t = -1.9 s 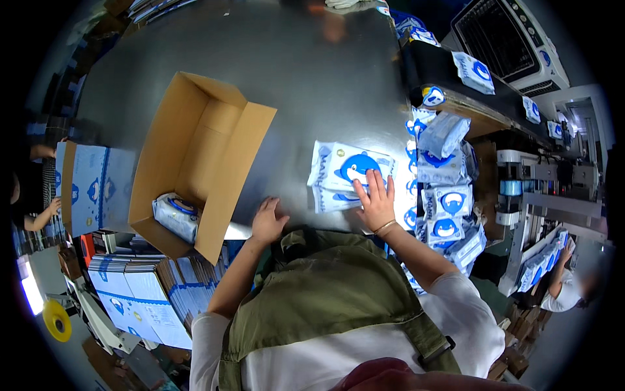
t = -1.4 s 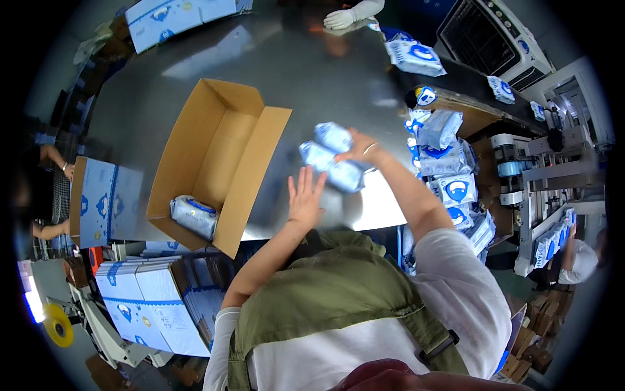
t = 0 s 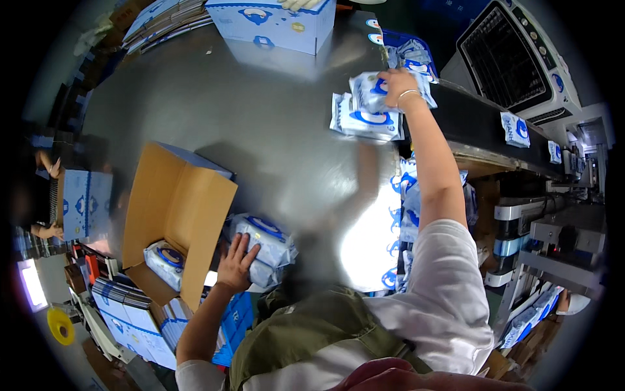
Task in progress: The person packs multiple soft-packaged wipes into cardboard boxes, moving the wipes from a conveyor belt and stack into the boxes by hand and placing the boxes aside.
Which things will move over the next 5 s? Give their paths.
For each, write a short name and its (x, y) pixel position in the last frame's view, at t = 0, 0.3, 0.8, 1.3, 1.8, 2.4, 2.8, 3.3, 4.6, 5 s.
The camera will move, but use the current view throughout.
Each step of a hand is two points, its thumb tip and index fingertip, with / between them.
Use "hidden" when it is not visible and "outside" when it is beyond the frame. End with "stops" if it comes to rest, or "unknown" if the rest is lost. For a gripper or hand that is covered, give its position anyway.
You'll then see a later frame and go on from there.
blue printed cardboard box: (176, 223) (176, 223) (176, 223) (176, 223) (176, 223) (176, 223) (176, 223) (198, 218) (78, 205) (78, 205)
blue printed cardboard box: hidden hidden hidden hidden hidden (135, 337) (135, 337) (135, 337) (128, 339) (152, 235)
pair of wipes packs: (262, 250) (265, 247) (266, 243) (278, 230) (262, 263) (271, 277) (151, 240) (172, 241) hidden hidden
pair of wipes packs: (373, 106) (324, 181) (295, 197) (292, 171) (296, 229) (305, 245) (163, 177) (190, 204) hidden hidden
left hand: (249, 273)/(258, 247) (250, 270)/(260, 244) (258, 271)/(263, 244) (264, 260)/(267, 230) (251, 279)/(247, 274) (254, 308)/(228, 275) (153, 267)/(142, 250) (213, 233)/(186, 211) (148, 358)/(146, 364) (221, 331)/(210, 316)
right hand: (391, 95)/(382, 78) (346, 185)/(338, 156) (296, 216)/(291, 173) (298, 174)/(290, 142) (307, 230)/(303, 198) (351, 226)/(332, 201) (192, 137)/(195, 120) (239, 157)/(246, 150) (127, 285)/(133, 269) (182, 155)/(185, 161)

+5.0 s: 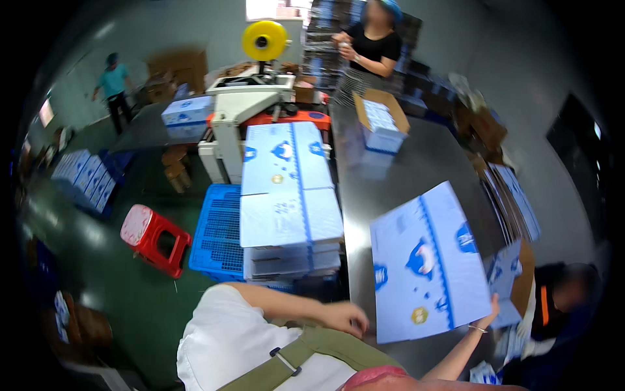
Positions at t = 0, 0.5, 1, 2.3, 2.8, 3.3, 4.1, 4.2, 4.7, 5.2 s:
blue printed cardboard box: (428, 264) (424, 333) (416, 326) (426, 294) (427, 285) (413, 283) (429, 297) (426, 294) (424, 293) (424, 272)
blue and white wipes pack: hidden hidden hidden outside outside (486, 377) (472, 354) (483, 327) (394, 281) (394, 267)
left hand: (362, 333)/(373, 322) (378, 307)/(409, 299) (391, 272)/(388, 253) (397, 250)/(394, 243) (397, 248)/(392, 242) (392, 244)/(390, 237) (405, 251)/(402, 247) (406, 253)/(402, 248) (402, 249)/(395, 240) (413, 263)/(422, 256)
right hand: (483, 296)/(479, 298) (410, 360)/(412, 363) (410, 358)/(436, 342) (416, 334)/(434, 338) (412, 319)/(433, 309) (466, 376)/(485, 370) (450, 364)/(465, 362) (468, 342)/(478, 335) (393, 308)/(404, 294) (463, 388)/(487, 379)

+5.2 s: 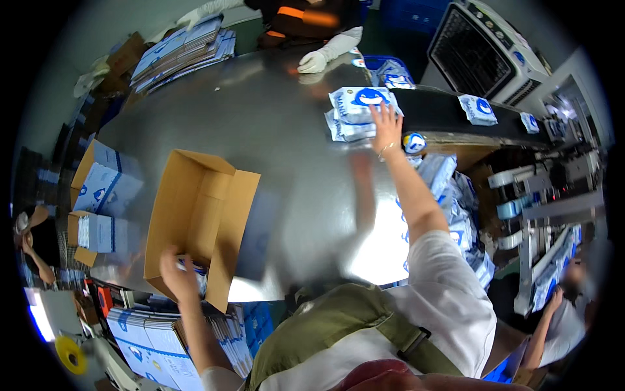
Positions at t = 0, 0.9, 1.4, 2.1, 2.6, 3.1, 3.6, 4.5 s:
blue printed cardboard box: (198, 225) (198, 225) (198, 225) (198, 225) (198, 225) (198, 225) (198, 225) (186, 243)
pair of wipes packs: (361, 113) (318, 261) (297, 264) (297, 260) (298, 259) (304, 240) (300, 251) (188, 248)
pair of wipes packs: hidden hidden hidden (389, 106) (353, 164) (350, 174) (344, 187) (223, 189)
left hand: (183, 262)/(173, 252) (276, 310)/(269, 299) (296, 279)/(286, 245) (286, 283)/(287, 252) (286, 277)/(289, 251) (287, 264)/(273, 247) (286, 271)/(276, 260) (214, 291)/(206, 281)
right hand: (374, 139)/(370, 106) (325, 268)/(310, 238) (288, 249)/(278, 226) (413, 107)/(402, 83) (363, 168)/(353, 144) (349, 174)/(354, 152) (363, 172)/(353, 163) (250, 165)/(262, 165)

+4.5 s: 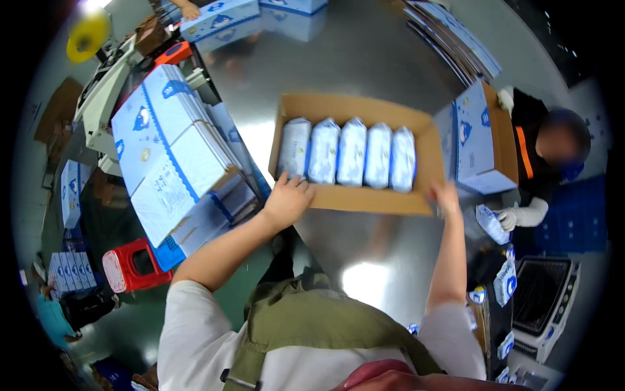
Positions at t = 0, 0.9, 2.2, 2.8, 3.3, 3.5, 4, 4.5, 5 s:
blue printed cardboard box: (353, 154) (234, 8) stops
blue printed cardboard box: (166, 156) (163, 149) (404, 220) (414, 217) (391, 216) (404, 227) (386, 200) (383, 189) (364, 185)
left hand: (303, 200)/(309, 186) (152, 204)/(144, 208) (344, 212)/(362, 174) (366, 233)/(366, 222) (390, 271)/(399, 264) (377, 227)/(385, 212) (329, 158)/(327, 157) (332, 151)/(327, 143) (319, 142)/(313, 133)
right hand: (427, 179)/(428, 187) (245, 123)/(252, 122) (436, 243)/(442, 241) (429, 280)/(450, 261) (417, 251)/(423, 240) (409, 259)/(414, 244) (407, 229)/(448, 226) (362, 231)/(383, 211) (470, 255)/(483, 244)

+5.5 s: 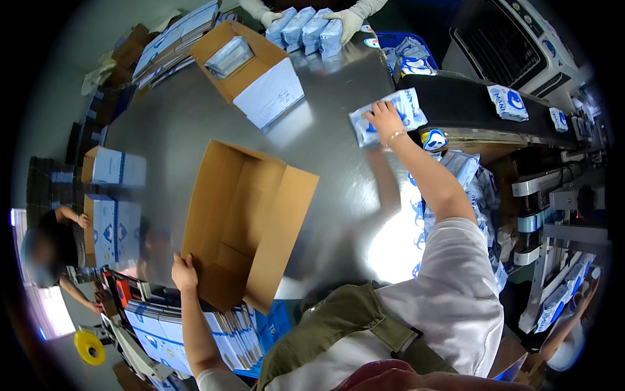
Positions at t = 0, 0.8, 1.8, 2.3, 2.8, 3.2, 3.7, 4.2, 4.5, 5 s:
blue printed cardboard box: (246, 225) (254, 219) (214, 223) stops
blue and white wipes pack: (388, 117) (221, 284) (199, 262) stops
pair of wipes packs: hidden hidden (382, 111) (373, 102) (339, 242) (329, 221) (292, 260) (290, 265) (289, 268) (296, 266)
pair of wipes packs: hidden hidden hidden hidden hidden hidden hidden (467, 96) (413, 86) (363, 156)
left hand: (187, 256)/(178, 254) (193, 244)/(194, 247) (304, 268)/(282, 232) (301, 270)/(280, 234) (295, 277)/(283, 260) (295, 283)/(283, 260) (288, 281)/(281, 251) (277, 284)/(275, 259) (277, 288)/(276, 263) (281, 284)/(282, 259)
right hand: (378, 130)/(368, 116) (227, 262)/(227, 251) (447, 138)/(451, 110) (386, 98)/(375, 77) (350, 265)/(336, 244) (332, 229)/(330, 188) (297, 254)/(292, 220) (483, 120)/(487, 92) (439, 92)/(431, 69) (374, 155)/(359, 130)

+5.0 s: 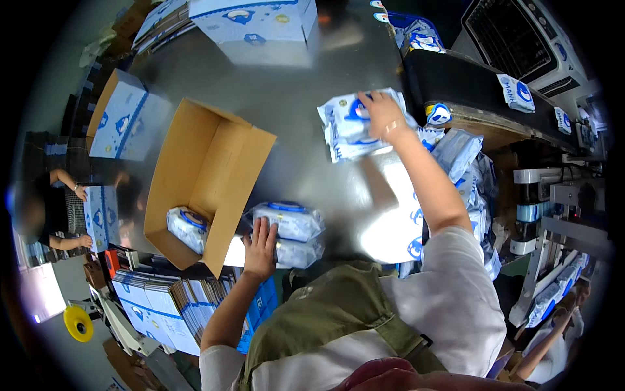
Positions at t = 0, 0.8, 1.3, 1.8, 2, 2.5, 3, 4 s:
blue printed cardboard box: (205, 184) (205, 184) (205, 184) (205, 177) (208, 184) (225, 220) (142, 210) (89, 277)
blue printed cardboard box: (149, 311) (149, 311) (149, 311) (149, 311) (149, 311) (149, 311) (149, 311) (133, 262)
pair of wipes packs: (287, 235) (298, 213) (259, 231) (152, 245) (152, 245) (152, 245) (152, 245) hidden
pair of wipes packs: (363, 124) (337, 159) (364, 133) (214, 143) (214, 143) (214, 143) (214, 143) hidden
left hand: (271, 253)/(273, 226) (288, 229)/(287, 226) (258, 248)/(242, 218) (209, 223)/(188, 219) (232, 241)/(214, 225) (222, 261)/(230, 230) (160, 249)/(146, 238) (215, 304)/(200, 289)
right hand: (376, 123)/(362, 96) (337, 151)/(341, 131) (411, 129)/(391, 111) (216, 92)/(225, 73) (238, 98)/(248, 87) (325, 237)/(325, 224) (203, 177)/(205, 170) (138, 208)/(143, 196)

